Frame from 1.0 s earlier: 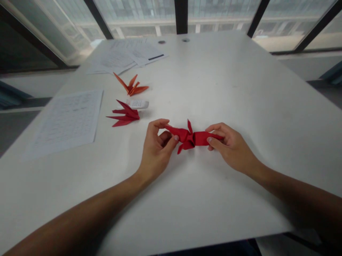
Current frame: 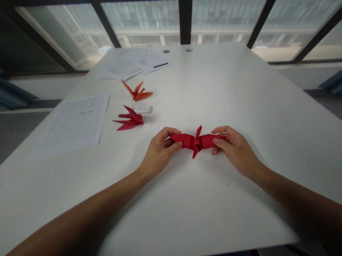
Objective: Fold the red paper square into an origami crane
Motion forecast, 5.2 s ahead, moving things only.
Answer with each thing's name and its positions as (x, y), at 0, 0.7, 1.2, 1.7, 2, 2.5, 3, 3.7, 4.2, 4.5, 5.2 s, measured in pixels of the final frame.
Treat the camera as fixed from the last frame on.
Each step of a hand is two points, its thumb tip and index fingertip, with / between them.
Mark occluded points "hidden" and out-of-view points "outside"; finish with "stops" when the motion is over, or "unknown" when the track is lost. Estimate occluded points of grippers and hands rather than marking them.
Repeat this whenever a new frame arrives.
red origami crane: (197, 143) (194, 139) (195, 131) (195, 131) (195, 131) (199, 126) (200, 125) (199, 129) (206, 132) (211, 131) (225, 133)
left hand: (183, 143)/(180, 136) (176, 135)/(172, 133) (168, 132)/(164, 128) (183, 137)/(180, 141) (189, 124)/(184, 131) (185, 118)/(181, 126) (187, 119)/(185, 123) (191, 126)/(191, 126) (201, 137)/(200, 138) (208, 145)/(210, 137) (212, 175)/(232, 158)
right hand: (212, 140)/(212, 134) (212, 138)/(214, 134) (217, 132)/(221, 124) (215, 135)/(219, 126) (215, 129)/(217, 125) (221, 128)/(223, 126) (224, 125)/(225, 123) (219, 131)/(211, 122) (220, 129)/(217, 128) (221, 128)/(218, 127) (230, 123)/(224, 121)

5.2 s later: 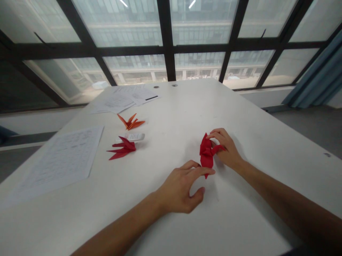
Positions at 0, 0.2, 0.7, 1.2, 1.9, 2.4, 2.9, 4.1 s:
red origami crane: (207, 151) (207, 152) (205, 149) (190, 148) (187, 154) (167, 152) (97, 148) (104, 145)
orange origami crane: (130, 124) (130, 124) (130, 124) (130, 124) (130, 124) (130, 124) (130, 124) (183, 151)
left hand: (201, 192)/(215, 173) (202, 196)/(218, 174) (198, 186)/(212, 169) (170, 143)/(167, 137) (187, 164)/(183, 145) (165, 161)/(164, 156) (89, 152)/(81, 153) (168, 146)/(171, 145)
right hand: (212, 142)/(206, 141) (211, 143)/(206, 142) (212, 143)/(207, 141) (207, 147)/(205, 147) (198, 167)/(193, 168) (201, 168)/(193, 163) (196, 173)/(187, 171) (220, 181)/(211, 181)

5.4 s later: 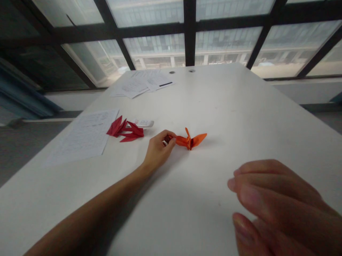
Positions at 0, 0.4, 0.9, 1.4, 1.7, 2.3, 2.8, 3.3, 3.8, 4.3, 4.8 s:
orange origami crane: (189, 142) (196, 148) (201, 155) (199, 151) (196, 149) (196, 152) (198, 152) (197, 154) (197, 150) (196, 155) (197, 155)
left hand: (176, 139)/(177, 138) (180, 144)/(181, 142) (196, 162)/(195, 153) (195, 157)/(193, 154) (192, 153)/(190, 154) (192, 153)/(192, 154) (194, 158)/(193, 155) (194, 160)/(192, 157) (193, 155)/(190, 153) (197, 164)/(194, 158) (192, 155)/(189, 163)
right hand: (230, 207)/(224, 191) (209, 145)/(209, 137) (202, 151)/(202, 143) (198, 153)/(197, 153) (201, 151)/(196, 151) (207, 151)/(206, 145) (210, 146)/(210, 148) (209, 147)/(207, 148) (212, 141)/(208, 143) (201, 155)/(206, 154) (200, 157)/(204, 154)

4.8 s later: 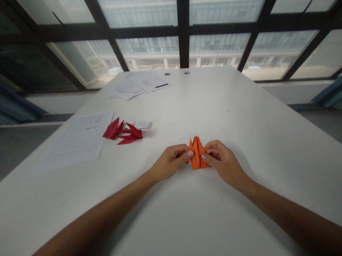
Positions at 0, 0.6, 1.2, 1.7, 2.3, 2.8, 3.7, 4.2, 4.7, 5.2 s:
orange origami crane: (197, 154) (197, 153) (197, 152) (196, 156) (195, 153) (199, 172) (200, 167) (198, 154) stops
left hand: (194, 153)/(191, 162) (193, 155)/(192, 160) (195, 161)/(195, 159) (197, 164)/(191, 161) (196, 163)/(190, 146) (194, 167)/(201, 161) (193, 162)/(189, 162) (197, 167)/(194, 158) (195, 162)/(191, 160) (199, 163)/(191, 144)
right hand: (201, 155)/(205, 152) (198, 160)/(201, 152) (198, 159)/(200, 152) (197, 162)/(201, 159) (198, 161)/(203, 155) (201, 164)/(200, 167) (201, 165)/(202, 166) (200, 162)/(194, 153) (201, 157)/(200, 153) (195, 165)/(197, 155)

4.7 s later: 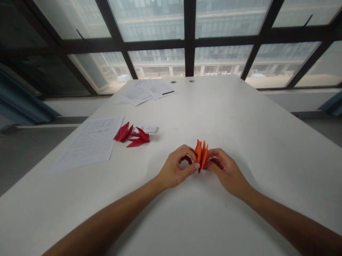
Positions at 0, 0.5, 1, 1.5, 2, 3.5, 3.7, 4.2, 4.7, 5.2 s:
orange origami crane: (201, 156) (202, 156) (200, 157) (208, 159) (204, 157) (201, 151) (199, 153) (202, 151) (205, 152) (211, 158)
left hand: (200, 166)/(197, 164) (203, 166)/(197, 148) (204, 170)/(201, 158) (202, 163)/(193, 162) (202, 163)/(198, 161) (191, 150)/(191, 153) (193, 150)/(190, 157) (188, 146)/(191, 151) (197, 158)/(198, 161) (204, 165)/(203, 165)
right hand: (206, 162)/(205, 157) (200, 169)/(201, 159) (204, 164)/(206, 160) (209, 160)/(214, 160) (206, 161)/(207, 159) (214, 153)/(214, 154) (208, 158)/(208, 155) (213, 152)/(213, 151) (215, 151)/(218, 147) (212, 154)/(217, 147)

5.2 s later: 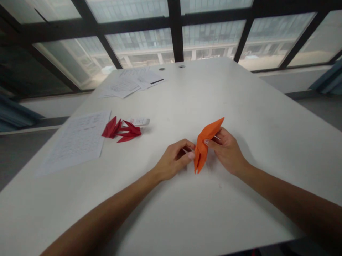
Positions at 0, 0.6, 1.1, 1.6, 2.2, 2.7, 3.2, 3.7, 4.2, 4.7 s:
orange origami crane: (203, 144) (206, 155) (200, 164) (202, 161) (198, 155) (203, 150) (208, 161) (191, 150) (192, 150) (192, 153)
left hand: (196, 153)/(196, 153) (195, 153)/(196, 144) (190, 155)/(193, 158) (193, 150)/(187, 133) (193, 153)/(187, 140) (187, 151)/(183, 148) (207, 177)/(206, 160) (195, 148)/(190, 142) (197, 152)/(192, 139) (194, 149)/(189, 140)
right hand: (204, 141)/(209, 134) (198, 153)/(203, 149) (204, 155)/(203, 160) (205, 153)/(202, 158) (204, 153)/(196, 154) (212, 139)/(209, 140) (212, 143)/(206, 141) (196, 156)/(192, 145) (195, 156)/(194, 157) (197, 153)/(199, 147)

